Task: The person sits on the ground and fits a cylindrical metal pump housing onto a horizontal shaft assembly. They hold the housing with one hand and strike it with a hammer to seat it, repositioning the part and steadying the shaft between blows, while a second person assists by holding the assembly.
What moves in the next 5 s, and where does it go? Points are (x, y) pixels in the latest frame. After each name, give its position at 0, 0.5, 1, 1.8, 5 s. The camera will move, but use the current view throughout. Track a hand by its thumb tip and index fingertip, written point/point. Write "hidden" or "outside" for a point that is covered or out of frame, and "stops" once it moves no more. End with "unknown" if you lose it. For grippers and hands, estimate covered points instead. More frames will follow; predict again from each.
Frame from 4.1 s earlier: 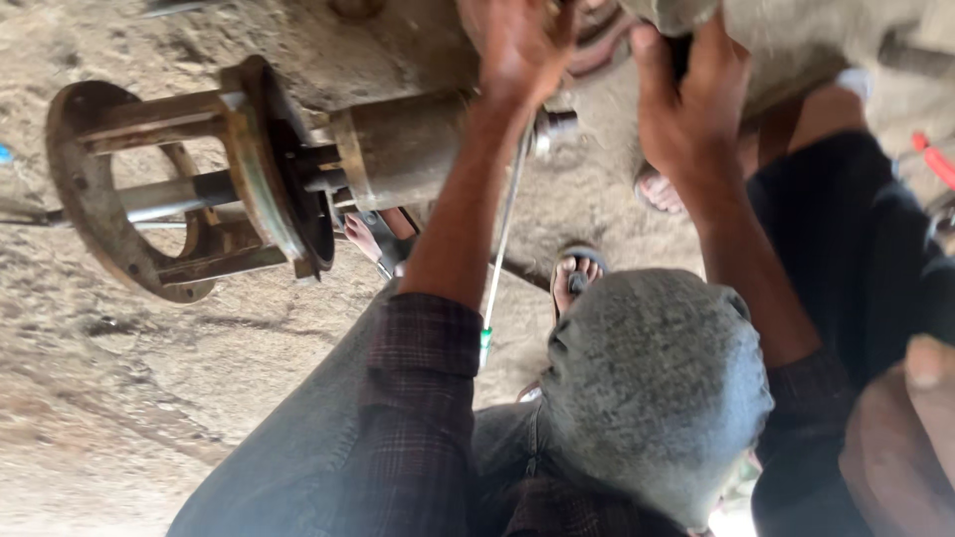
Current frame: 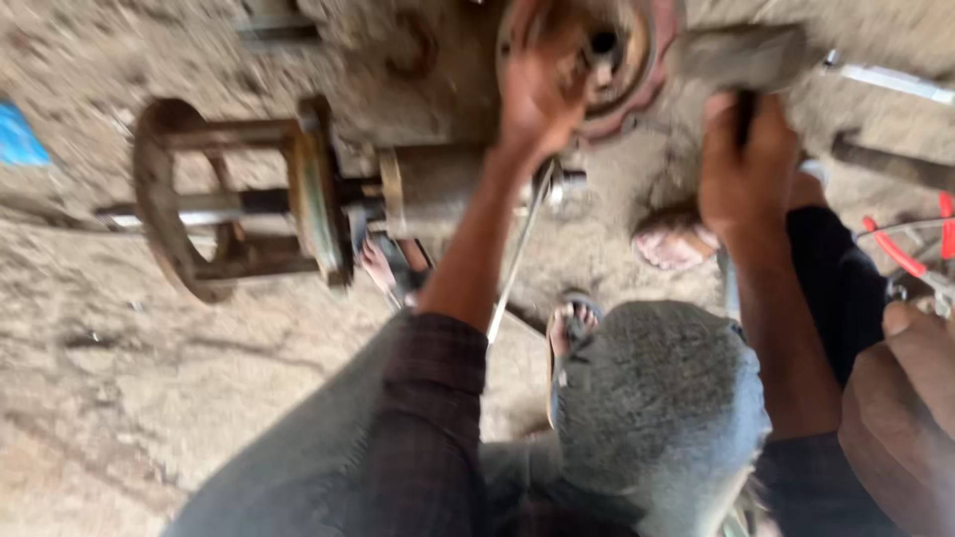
steel sledge hammer: (742, 60) (722, 131) (699, 120) (661, 92) (695, 28)
short metal pipe sleeve: (600, 49) hidden hidden (600, 74) (599, 49)
right hand: (724, 92)/(725, 90) (708, 154)/(693, 160) (681, 143)/(674, 155) (640, 121)/(656, 111) (693, 65)/(700, 63)

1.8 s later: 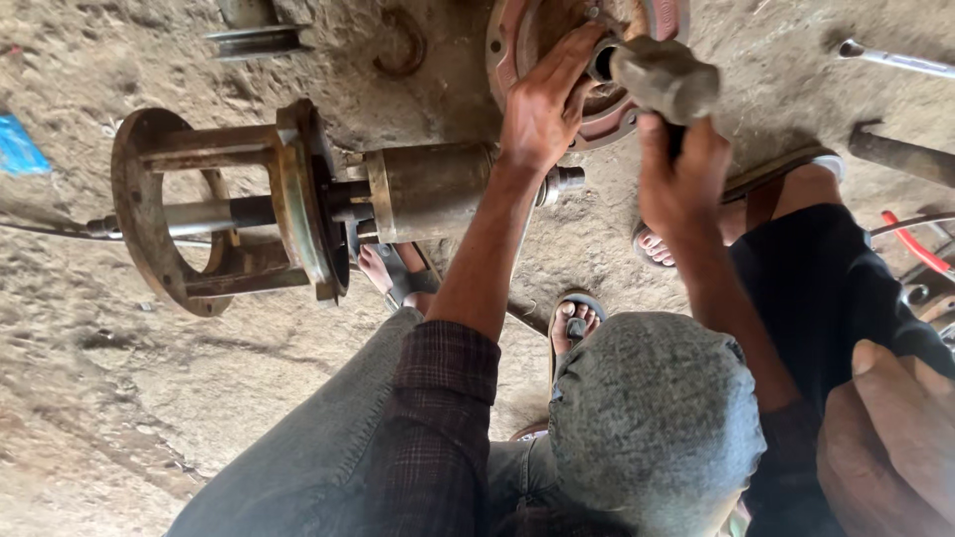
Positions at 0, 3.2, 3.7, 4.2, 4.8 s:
steel sledge hammer: (667, 82) (703, 13) (775, 58) (673, 96) (751, 96)
short metal pipe sleeve: (603, 63) (601, 35) hidden hidden (561, 43)
left hand: (588, 82)/(593, 34) (602, 54)/(576, 26) (610, 79)/(582, 57) (603, 67)/(578, 31) (568, 45)/(559, 21)
right hand: (644, 114)/(662, 102) (700, 55)/(709, 50) (703, 69)/(723, 51) (657, 104)/(687, 82) (737, 130)/(721, 138)

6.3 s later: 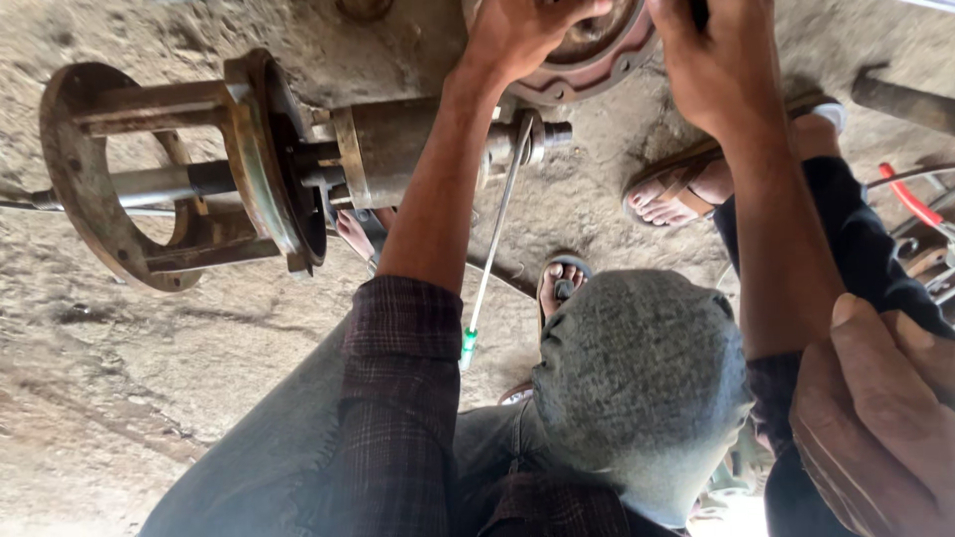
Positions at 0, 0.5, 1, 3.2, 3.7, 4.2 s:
steel sledge hammer: (698, 12) outside outside (656, 1) (768, 42) (717, 51)
left hand: (601, 9)/(573, 5) (618, 9)/outside (608, 11)/outside unknown
right hand: outside/(671, 2) outside outside (674, 23)/(685, 23) (740, 26)/(730, 38) (688, 26)/(680, 54)

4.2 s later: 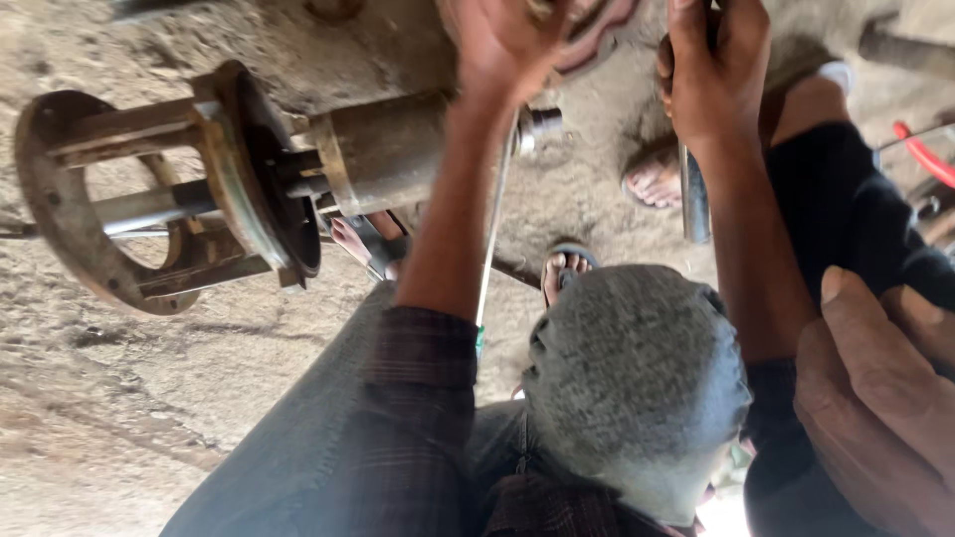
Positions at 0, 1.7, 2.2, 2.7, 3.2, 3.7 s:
steel sledge hammer: (713, 15) outside outside outside (747, 7) (700, 6)
right hand: outside/(674, 21) (649, 13)/outside (627, 25)/(662, 18) (628, 4)/(663, 0) (731, 47)/(718, 66) (688, 43)/(681, 58)

